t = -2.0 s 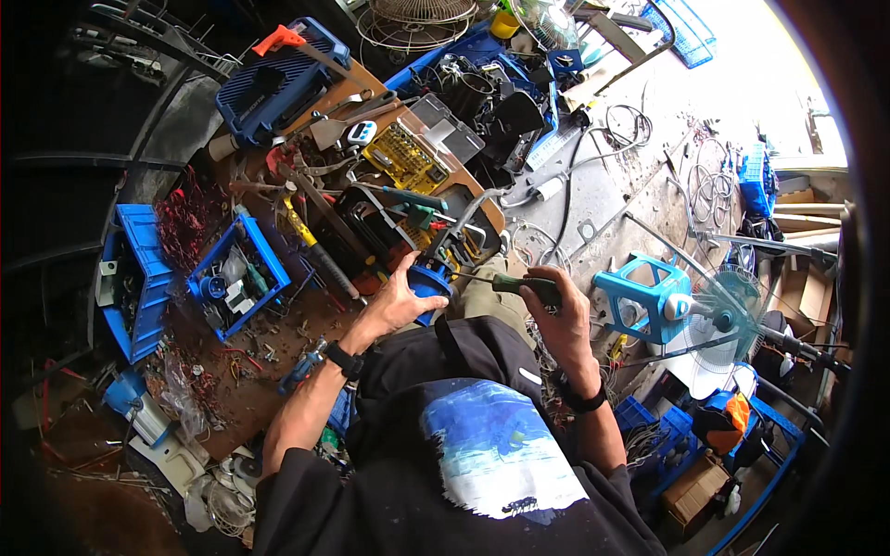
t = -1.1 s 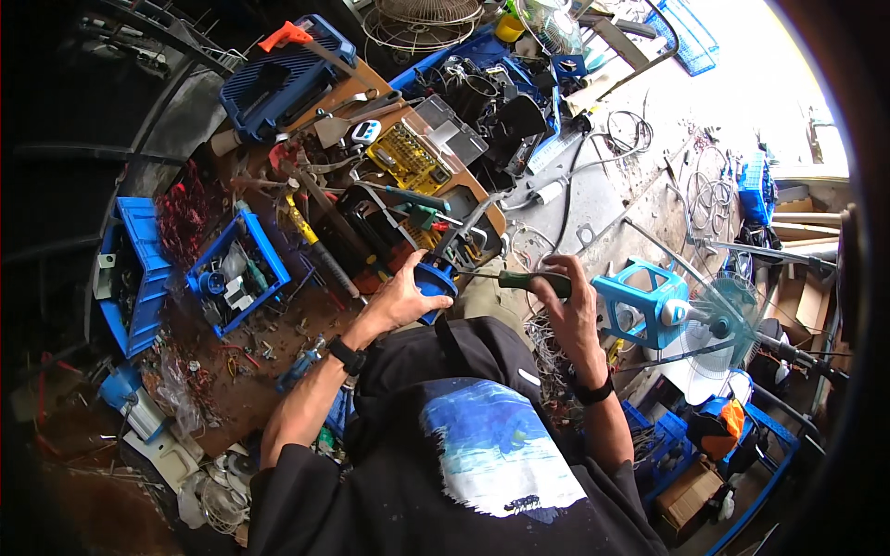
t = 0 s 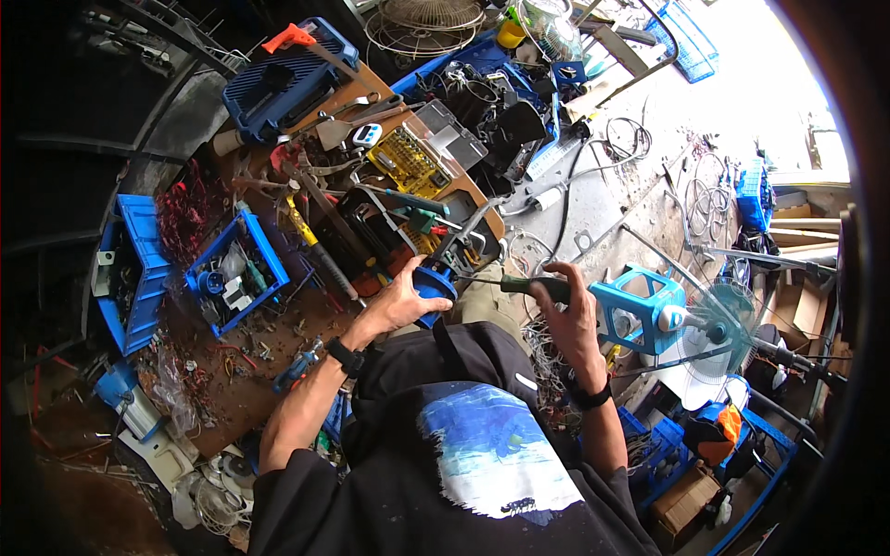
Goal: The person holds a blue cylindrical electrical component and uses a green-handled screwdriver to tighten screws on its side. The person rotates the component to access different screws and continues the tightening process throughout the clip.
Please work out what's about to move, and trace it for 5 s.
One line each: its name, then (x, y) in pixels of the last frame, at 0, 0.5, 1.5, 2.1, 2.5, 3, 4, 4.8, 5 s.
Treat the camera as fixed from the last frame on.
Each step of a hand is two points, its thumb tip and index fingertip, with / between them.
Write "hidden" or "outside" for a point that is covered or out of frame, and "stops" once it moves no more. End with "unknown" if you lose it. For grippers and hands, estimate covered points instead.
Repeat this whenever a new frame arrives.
left hand: (450, 305)/(423, 258) (446, 303)/(430, 263) (449, 306)/(423, 258) (444, 304)/(420, 257) (445, 306)/(423, 258) (448, 306)/(420, 258) (448, 305)/(418, 262) (439, 309)/(426, 247) (429, 308)/(422, 244)
right hand: (532, 301)/(547, 272) (531, 298)/(546, 267) (534, 296)/(546, 267) (534, 292)/(545, 264) (536, 300)/(547, 268) (538, 295)/(552, 272) (536, 285)/(543, 254) (568, 285)/(561, 280) (547, 286)/(543, 279)

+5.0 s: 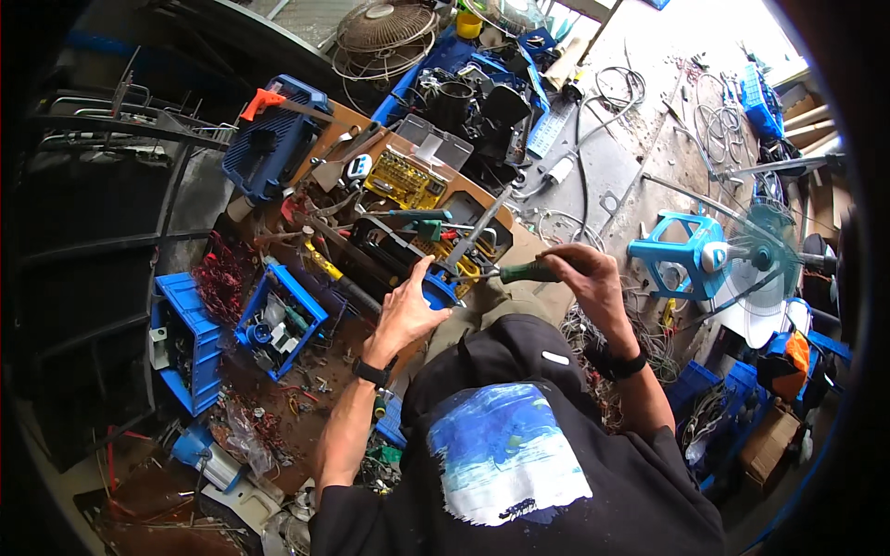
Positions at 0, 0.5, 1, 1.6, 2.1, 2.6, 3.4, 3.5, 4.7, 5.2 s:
blue cylindrical electrical component: (439, 286) (444, 290) (448, 287) (450, 289) (447, 291) (447, 296) (442, 299) (442, 299) (444, 302) (440, 308)
green-handled screwdriver: (517, 274) (503, 260) (510, 259) (501, 262) (495, 259) (486, 256) (472, 246) (475, 244) (471, 251) (466, 258)
left hand: (450, 311)/(429, 254) (460, 312)/(431, 260) (462, 310)/(432, 259) (466, 307)/(434, 257) (464, 309)/(433, 259) (464, 314)/(433, 265) (461, 315)/(433, 275) (461, 315)/(433, 274) (466, 321)/(434, 278) (457, 327)/(426, 281)
right hand: (548, 262)/(545, 255) (524, 252)/(524, 239) (529, 251)/(531, 241) (514, 269)/(511, 243) (503, 262)/(499, 233) (497, 270)/(483, 233) (478, 252)/(470, 217) (476, 251)/(469, 215) (468, 260)/(458, 232) (464, 269)/(445, 241)

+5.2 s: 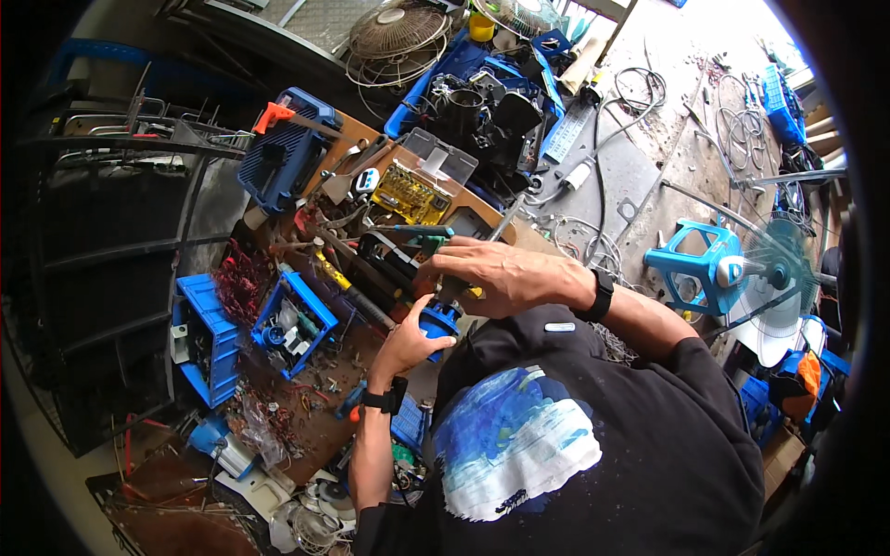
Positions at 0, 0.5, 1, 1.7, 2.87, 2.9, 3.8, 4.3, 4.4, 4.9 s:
green-handled screwdriver: (449, 288) (454, 284) (459, 279) (457, 280) (459, 276) (458, 276) (464, 278) (457, 285) (456, 285) (456, 293)
right hand: (448, 298)/(429, 271) (451, 295)/(444, 265) (462, 291)/(447, 264) (461, 294)/(451, 271) (474, 281)/(452, 257) (474, 278)/(453, 254) (480, 284)/(466, 258) (464, 290)/(448, 259) (457, 291)/(448, 259) (461, 299)/(450, 280)

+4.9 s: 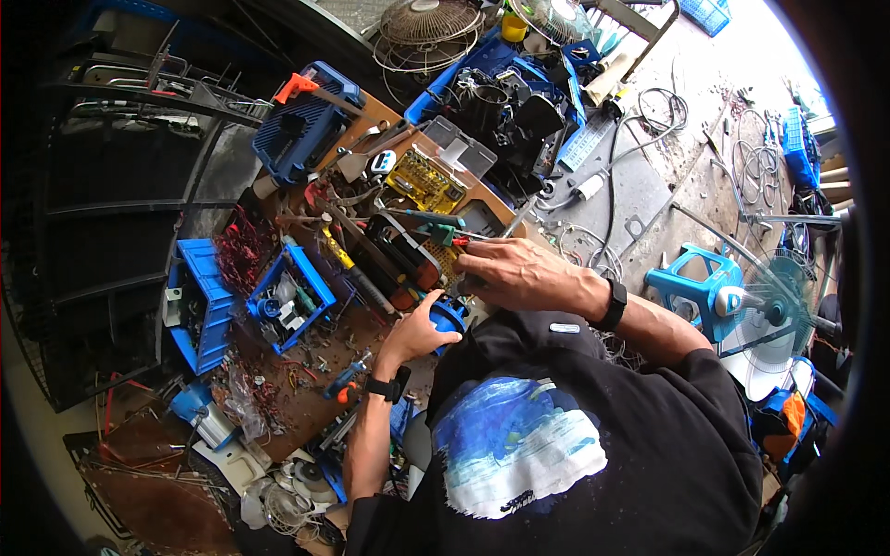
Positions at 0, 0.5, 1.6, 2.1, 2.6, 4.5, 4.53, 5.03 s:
right hand: (470, 290)/(462, 270) (464, 287)/(454, 266) (482, 274)/(474, 240) (486, 285)/(466, 249) (473, 279)/(462, 247) (478, 281)/(469, 250) (485, 278)/(476, 248) (478, 276)/(474, 245)

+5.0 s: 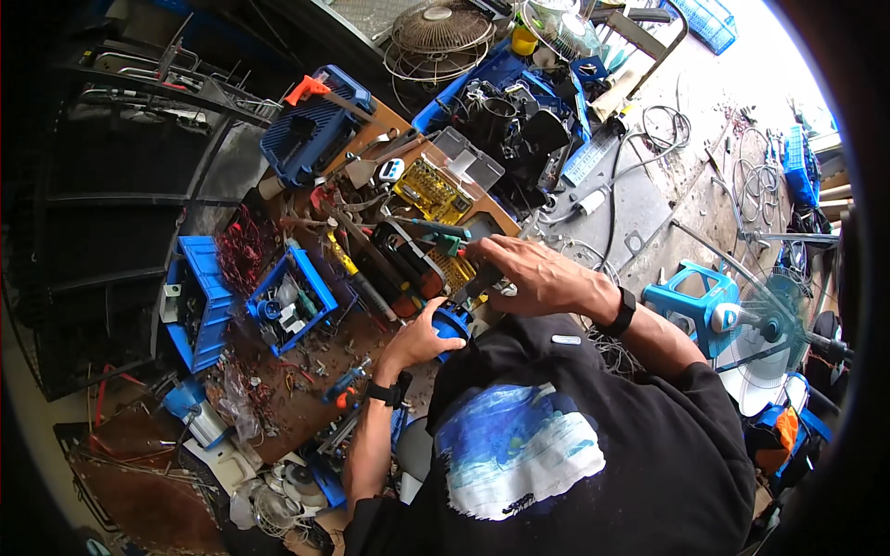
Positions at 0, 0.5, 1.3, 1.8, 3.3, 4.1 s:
blue cylindrical electrical component: (449, 325) (449, 325) (449, 324) (448, 324) (446, 323) (447, 303)
green-handled screwdriver: (480, 282) (484, 282) (483, 278) (480, 275) (478, 272) (536, 229)
left hand: (463, 345)/(443, 297) (463, 345)/(443, 300) (462, 345)/(442, 299) (461, 344)/(442, 298) (459, 340)/(443, 301) (451, 305)/(451, 291)
right hand: (487, 287)/(484, 257) (489, 289)/(478, 255) (491, 282)/(484, 251) (488, 290)/(473, 254) (495, 281)/(480, 258) (537, 219)/(546, 194)

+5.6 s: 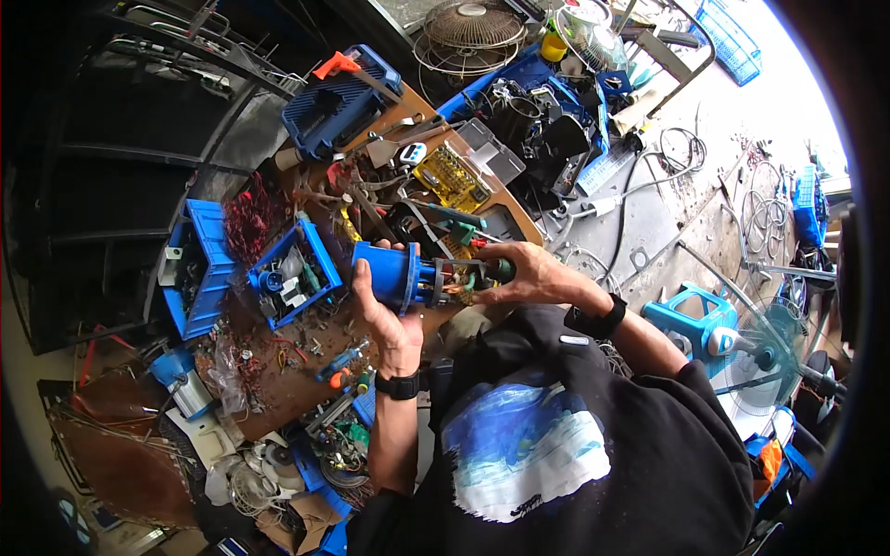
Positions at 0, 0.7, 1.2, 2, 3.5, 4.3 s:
blue cylindrical electrical component: (398, 277) (321, 295) (361, 282) (387, 308) (372, 303) (351, 318)
green-handled screwdriver: (498, 272) (579, 255) (716, 266) (454, 357) (512, 290) (508, 295)
thick grey cable: (547, 250) (567, 236) (635, 207) (620, 204) stops
left hand: (354, 265)/(370, 248) (271, 291)/(303, 265) (311, 277)/(350, 254) (345, 281)/(387, 269) (341, 292)/(360, 274) (333, 338)/(323, 268)
right hand: (478, 300)/(476, 262) (562, 267)/(564, 253) (706, 267)/(714, 255) (426, 351)/(436, 331) (480, 305)/(474, 278) (471, 323)/(460, 265)

